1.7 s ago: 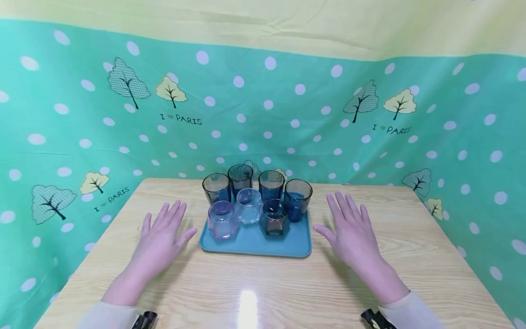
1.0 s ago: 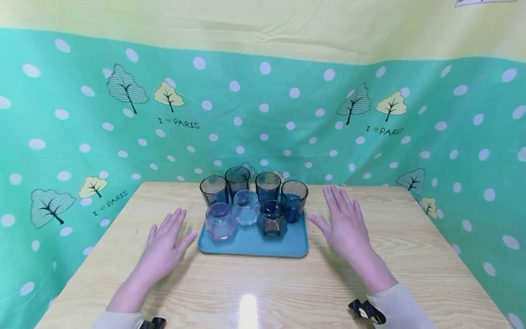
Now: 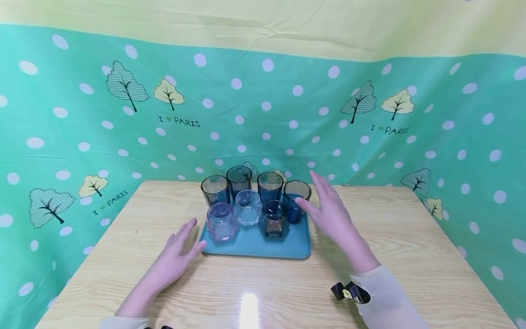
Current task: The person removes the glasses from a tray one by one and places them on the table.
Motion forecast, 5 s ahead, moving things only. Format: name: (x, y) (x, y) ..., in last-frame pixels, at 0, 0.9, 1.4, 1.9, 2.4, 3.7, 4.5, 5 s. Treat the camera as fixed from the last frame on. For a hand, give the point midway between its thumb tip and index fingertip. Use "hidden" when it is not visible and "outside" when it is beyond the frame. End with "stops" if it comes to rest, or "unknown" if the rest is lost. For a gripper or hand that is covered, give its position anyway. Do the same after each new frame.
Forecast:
tall smoky blue glass: (296, 201) (296, 201) (296, 201) (296, 201) (295, 201) (298, 202) (307, 194) (318, 191)
left hand: (195, 231) (201, 240) (202, 240) stops

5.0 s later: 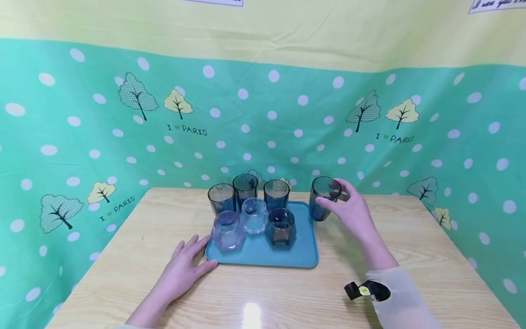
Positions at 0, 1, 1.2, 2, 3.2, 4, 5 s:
right hand: (325, 187) (335, 189) (336, 190) (335, 193) (337, 178) (286, 177) (274, 187)

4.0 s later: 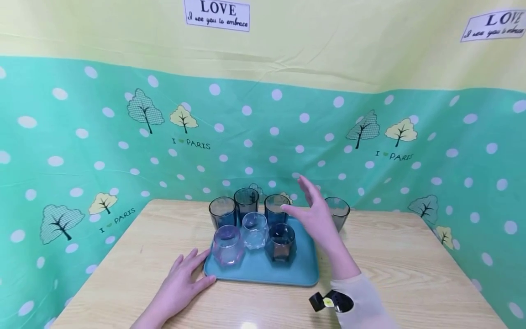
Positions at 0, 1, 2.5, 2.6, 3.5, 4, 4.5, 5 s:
tall smoky blue glass: (277, 210) (277, 210) (277, 209) (277, 209) (279, 209) (281, 204) (283, 200) (287, 194)
right hand: (288, 190) (275, 200) (273, 203) (273, 203) (275, 202) (277, 196) (278, 191) (284, 185)

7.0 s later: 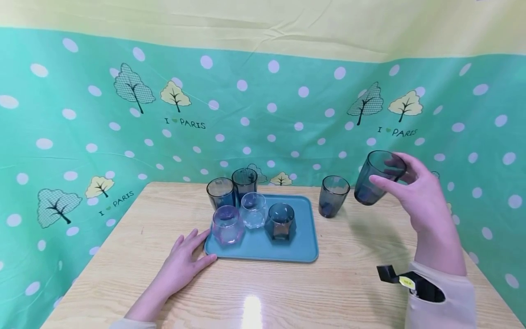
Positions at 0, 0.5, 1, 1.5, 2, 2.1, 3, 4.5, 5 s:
tall smoky blue glass: (379, 177) (382, 179) (373, 187) (367, 192) (363, 196) (363, 197) stops
right hand: (381, 164) (385, 166) (377, 172) (369, 181) (365, 186) (365, 186) (362, 188) (365, 175) (345, 166)

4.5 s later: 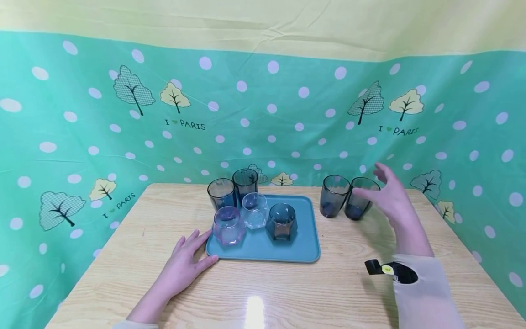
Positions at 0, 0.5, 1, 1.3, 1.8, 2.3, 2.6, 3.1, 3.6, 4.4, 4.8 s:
right hand: (366, 175) (346, 167) (297, 165) (273, 167) (253, 171) (244, 174) (242, 175) (239, 178) stops

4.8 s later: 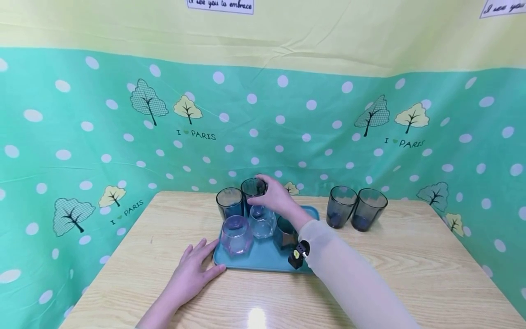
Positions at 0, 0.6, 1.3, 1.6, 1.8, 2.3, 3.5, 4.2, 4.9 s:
tall smoky blue glass: (254, 194) (260, 187) (278, 175) (290, 171) (300, 171) (338, 183) (403, 213) (413, 216) (403, 215)
right hand: (248, 188) (254, 179) (274, 162) (288, 157) (298, 156) (337, 167) (406, 199) (417, 205) (409, 203)

